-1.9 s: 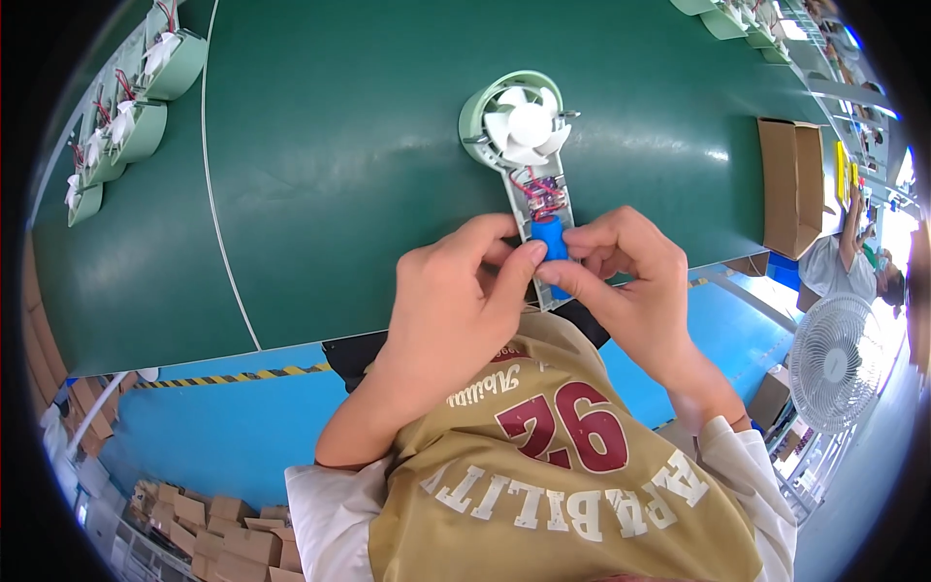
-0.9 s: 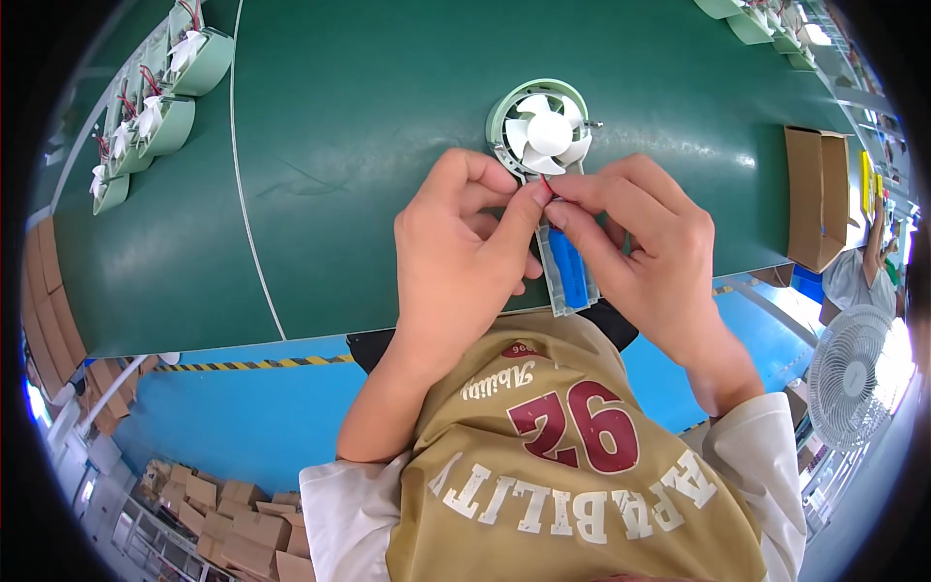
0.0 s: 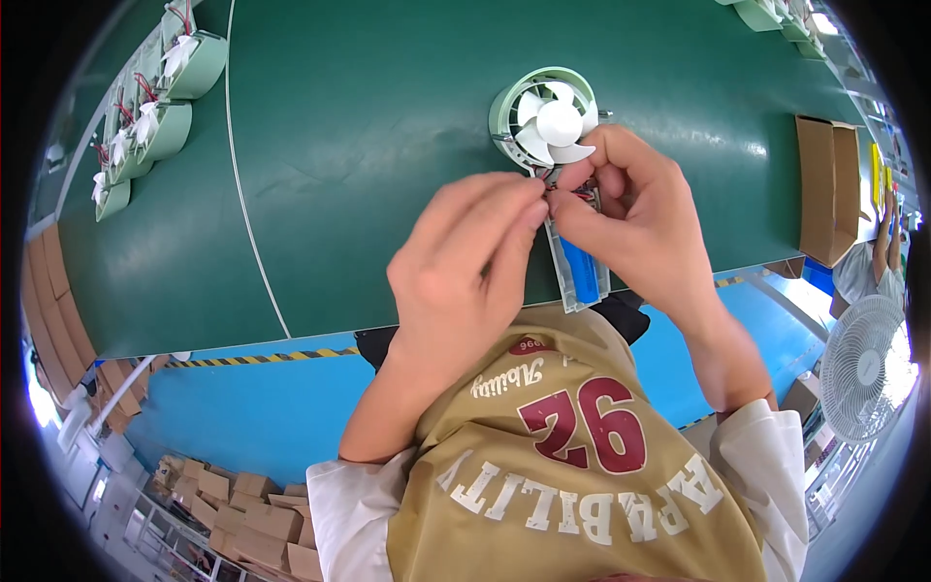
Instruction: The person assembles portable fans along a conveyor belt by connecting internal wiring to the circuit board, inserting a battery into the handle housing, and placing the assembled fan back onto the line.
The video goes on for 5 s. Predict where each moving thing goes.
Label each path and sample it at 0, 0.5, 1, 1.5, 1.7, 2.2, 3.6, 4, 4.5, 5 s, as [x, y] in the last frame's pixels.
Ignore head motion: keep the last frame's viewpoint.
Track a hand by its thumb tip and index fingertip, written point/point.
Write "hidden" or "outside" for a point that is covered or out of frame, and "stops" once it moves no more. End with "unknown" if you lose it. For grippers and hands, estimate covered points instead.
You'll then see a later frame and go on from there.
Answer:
mint green handheld fan with blue battery: [557, 172] [562, 174] [568, 175] [546, 153] [487, 90] outside hidden hidden hidden hidden
mint green handheld fan with loose wires: hidden hidden hidden outside outside outside outside outside outside [544, 115]
left hand: [525, 208]/[526, 179] [510, 229]/[531, 172] [531, 196]/[505, 171] [504, 163]/[468, 143] [462, 99]/[403, 49] outside [519, 95]/[432, 18] [517, 96]/[439, 21] [531, 111]/[462, 35] [524, 152]/[490, 52]
right hand: [560, 202]/[570, 189] [566, 217]/[570, 192] [556, 207]/[583, 197] [576, 209]/[595, 175] [653, 202]/[669, 198] [702, 198]/[712, 208] [684, 159]/[688, 165] [656, 120]/[670, 139] outside [660, 42]/[634, 30]

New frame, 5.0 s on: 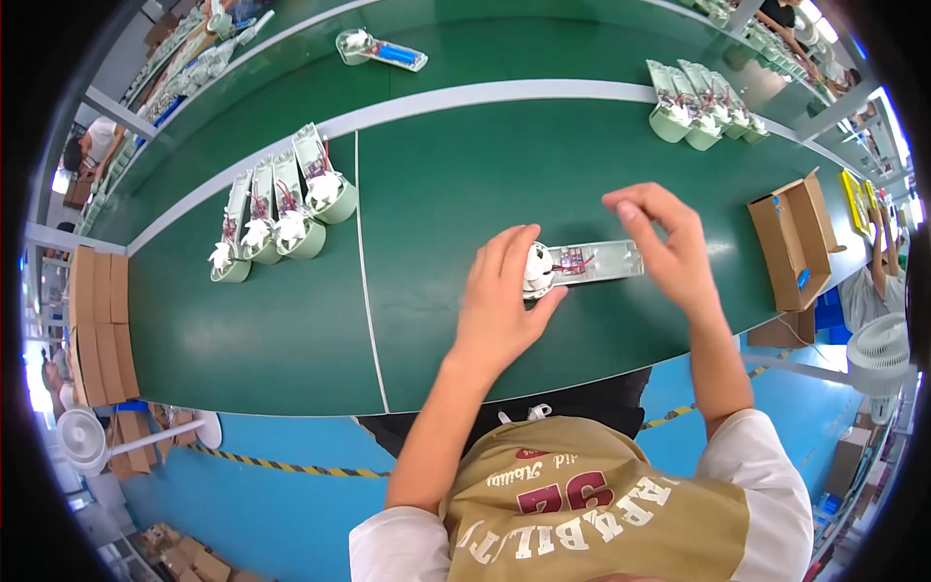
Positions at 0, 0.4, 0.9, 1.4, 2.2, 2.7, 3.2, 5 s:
mint green handheld fan with loose wires: [567, 265] [551, 265] [551, 266] [552, 270] [567, 288] [573, 301] [572, 303] [586, 295]
left hand: [557, 289]/[536, 228] [528, 274]/[519, 198] [558, 315]/[542, 285] [569, 314]/[563, 290] [593, 345]/[587, 328] [597, 357]/[585, 341] [591, 343]/[583, 332] [593, 342]/[572, 352]
right hand: [624, 208]/[612, 203] [594, 258]/[585, 268] [593, 249]/[588, 255] [601, 273]/[595, 278] [594, 324]/[589, 337] [600, 338]/[592, 343] [604, 326]/[602, 336] [609, 307]/[609, 301]

